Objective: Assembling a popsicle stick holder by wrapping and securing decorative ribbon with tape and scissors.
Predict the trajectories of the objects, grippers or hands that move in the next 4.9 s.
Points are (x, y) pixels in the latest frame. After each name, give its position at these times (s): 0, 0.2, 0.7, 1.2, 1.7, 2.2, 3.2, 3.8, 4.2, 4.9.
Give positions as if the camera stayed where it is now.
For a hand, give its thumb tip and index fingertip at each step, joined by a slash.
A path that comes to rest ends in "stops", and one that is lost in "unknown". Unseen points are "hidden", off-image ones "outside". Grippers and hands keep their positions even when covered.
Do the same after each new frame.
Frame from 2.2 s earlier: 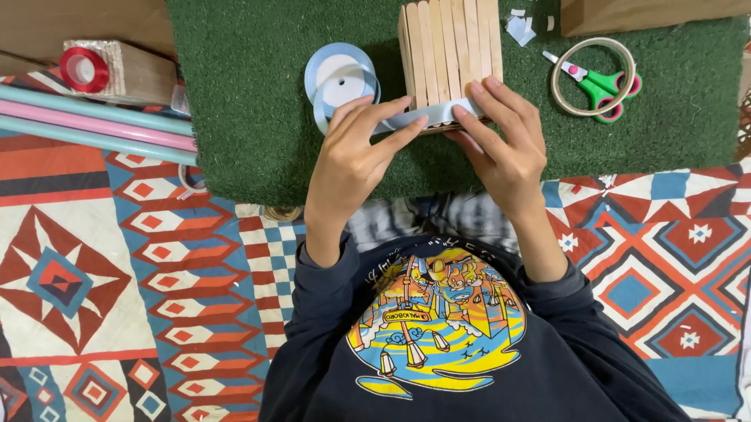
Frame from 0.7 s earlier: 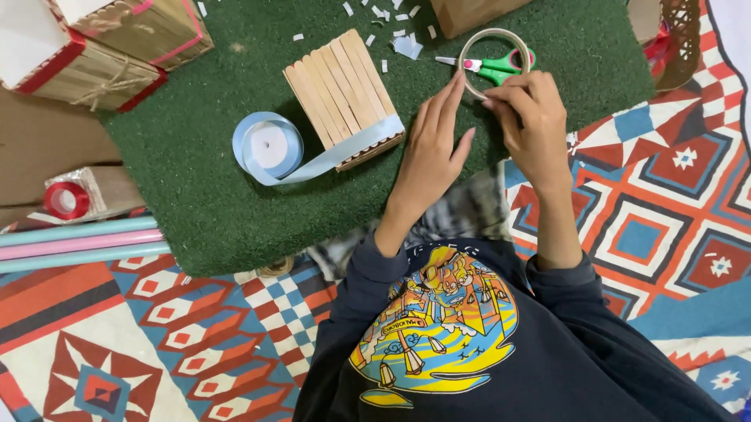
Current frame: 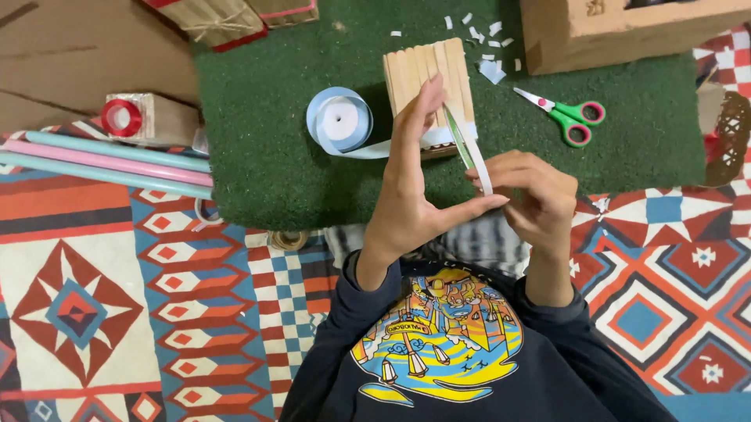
thin roll of white tape: (466, 147) (437, 149) (426, 161) (439, 175) (436, 170) (440, 179) (510, 185) (544, 153) (523, 182) (473, 208)
green and pink scissors: (563, 115) (563, 115) (563, 115) (563, 115) (563, 115) (563, 115) (563, 115) (558, 109) (584, 137) (556, 193)
left hand: (505, 203)/(434, 86) (467, 192)/(410, 105) (450, 209)/(404, 143) (459, 216)/(425, 141) (451, 194)/(433, 144) (458, 215)/(447, 141) (520, 234)/(521, 144) (554, 192)/(561, 116) (531, 230)/(533, 140) (478, 254)/(488, 172)
right hand: (480, 193)/(485, 186) (467, 199)/(452, 174) (459, 134)/(454, 116) (441, 141)/(432, 121) (444, 201)/(462, 154) (443, 180)/(471, 137) (589, 105)/(585, 89) (577, 128)/(583, 114) (592, 168)/(605, 143) (601, 217)/(587, 187)

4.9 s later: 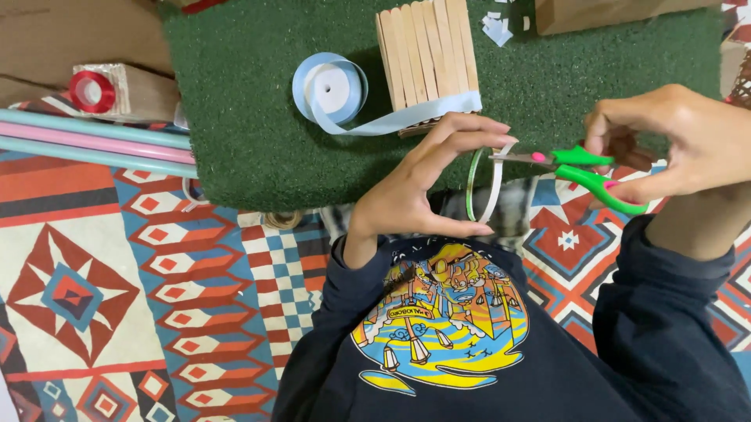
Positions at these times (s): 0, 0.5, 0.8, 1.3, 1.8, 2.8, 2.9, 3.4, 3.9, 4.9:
thin roll of white tape: (485, 185) (482, 185) (482, 188) (499, 195) (515, 195) (563, 171) (565, 136) (587, 86) (549, 101) (549, 101)
green and pink scissors: (569, 168) (566, 165) (560, 170) (624, 86) (590, 87) (599, 96) stops
left hand: (487, 234)/(505, 145) (486, 235)/(504, 150) (487, 239)/(502, 148) (497, 243)/(500, 123) (507, 241)/(528, 129) (560, 211)/(570, 76) (558, 176)/(570, 50) (570, 118)/(592, 33) (493, 180)/(499, 169) (398, 129)/(400, 120)
right hand: (617, 194)/(604, 162) (610, 187)/(607, 167) (612, 195)/(609, 164) (633, 115)/(664, 96) (585, 97)/(594, 80) (648, 115)/(655, 117) (617, 124)/(667, 95) (604, 89)/(662, 65) (545, 88)/(582, 65) (444, 126)/(429, 91)

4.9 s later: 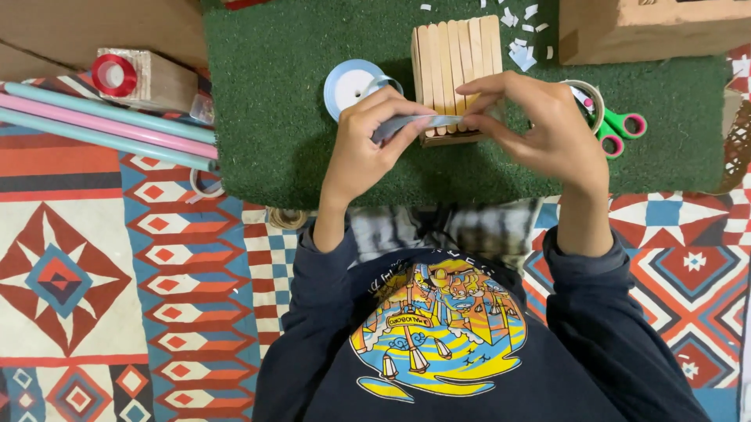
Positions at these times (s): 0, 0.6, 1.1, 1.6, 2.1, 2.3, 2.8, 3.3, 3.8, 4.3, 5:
light blue ribbon: (420, 121) (403, 123) (404, 124) (412, 122) (416, 124) (415, 128) (414, 126) (415, 126) (415, 126) (418, 123) (428, 122)
left hand: (427, 123)/(431, 115) (425, 118)/(429, 120) (423, 122)/(433, 119) (434, 140)/(431, 122) (438, 143)/(433, 123) (429, 133)/(436, 126) (443, 134)/(430, 112) (442, 132)/(421, 94) (442, 133)/(420, 98) (435, 127)/(434, 106) (444, 129)/(437, 93)
right hand: (470, 126)/(463, 90) (443, 121)/(443, 121) (440, 118)/(442, 115) (440, 122)/(435, 113) (437, 124)/(443, 66) (444, 127)/(444, 71) (449, 128)/(448, 77) (449, 130)/(468, 91) (450, 123)/(479, 88) (453, 115)/(463, 106) (459, 121)/(457, 121)

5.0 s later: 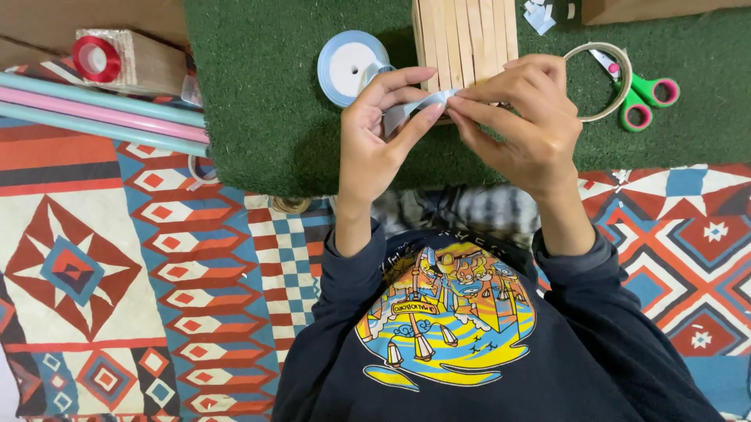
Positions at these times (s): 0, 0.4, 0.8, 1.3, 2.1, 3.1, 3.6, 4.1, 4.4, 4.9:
light blue ribbon: (422, 104) (423, 114) (422, 117) (422, 117) (423, 121) (430, 106) (430, 104) (433, 101) (431, 105) (433, 112)
left hand: (439, 113)/(431, 72) (446, 118)/(428, 73) (445, 116)/(425, 69) (447, 117)/(420, 62) (451, 119)/(427, 66) (447, 112)/(444, 81) (446, 107)/(451, 90) (447, 104)/(451, 85) (443, 114)/(450, 92) (454, 123)/(445, 98)
right hand: (455, 103)/(453, 104) (462, 103)/(462, 104) (461, 108)/(461, 105) (462, 107)/(466, 105) (461, 116)/(464, 103) (557, 20)/(567, 10) (573, 7)/(575, 2) (571, 10)/(567, 7) (504, 88)/(504, 64) (494, 98)/(482, 74)

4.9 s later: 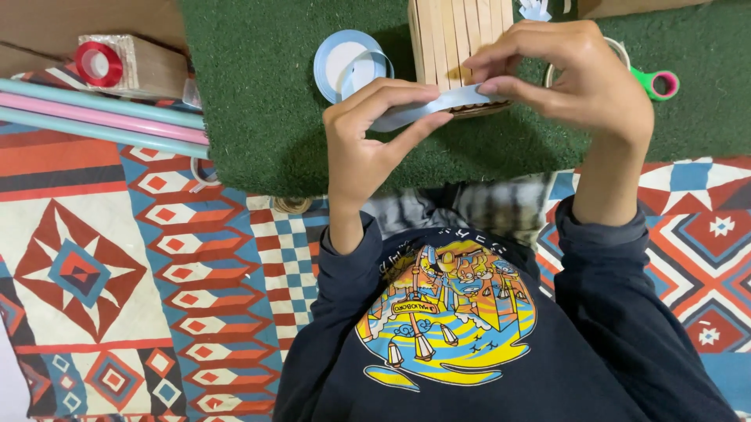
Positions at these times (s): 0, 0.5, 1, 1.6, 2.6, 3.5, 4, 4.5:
left hand: (446, 120)/(436, 95) (417, 113)/(416, 86) (407, 100)/(394, 102) (402, 104)/(396, 105) (404, 110)/(396, 110) (410, 108)/(406, 109) (413, 118)/(407, 116) (410, 106)/(409, 107)
right hand: (488, 92)/(474, 68) (481, 77)/(474, 54) (461, 117)/(464, 81) (445, 119)/(447, 96) (424, 137)/(423, 95) (416, 142)/(428, 93) (433, 128)/(488, 56) (457, 116)/(501, 52)

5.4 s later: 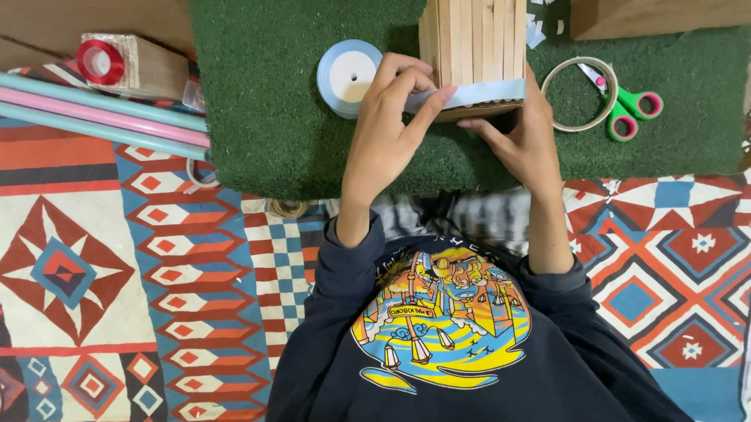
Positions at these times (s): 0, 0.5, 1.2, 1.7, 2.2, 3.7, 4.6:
thin roll of white tape: (580, 94) (580, 94) (598, 97) (578, 115) (550, 161) (560, 158) (570, 143)
green and pink scissors: (618, 101) (618, 101) (618, 101) (618, 101) (618, 101) (611, 107) (621, 154)
left hand: (452, 95)/(429, 103) (446, 89)/(415, 66) (583, 153)/(589, 83) (574, 161)/(581, 69) (544, 206)/(556, 122) (550, 201)/(575, 129) (556, 187)/(591, 108)
right hand: (463, 126)/(499, 57) (458, 126)/(509, 55) (622, 102)/(648, 89) (601, 120)/(616, 102) (547, 176)/(570, 125) (632, 133)/(649, 109) (651, 188)/(651, 161)

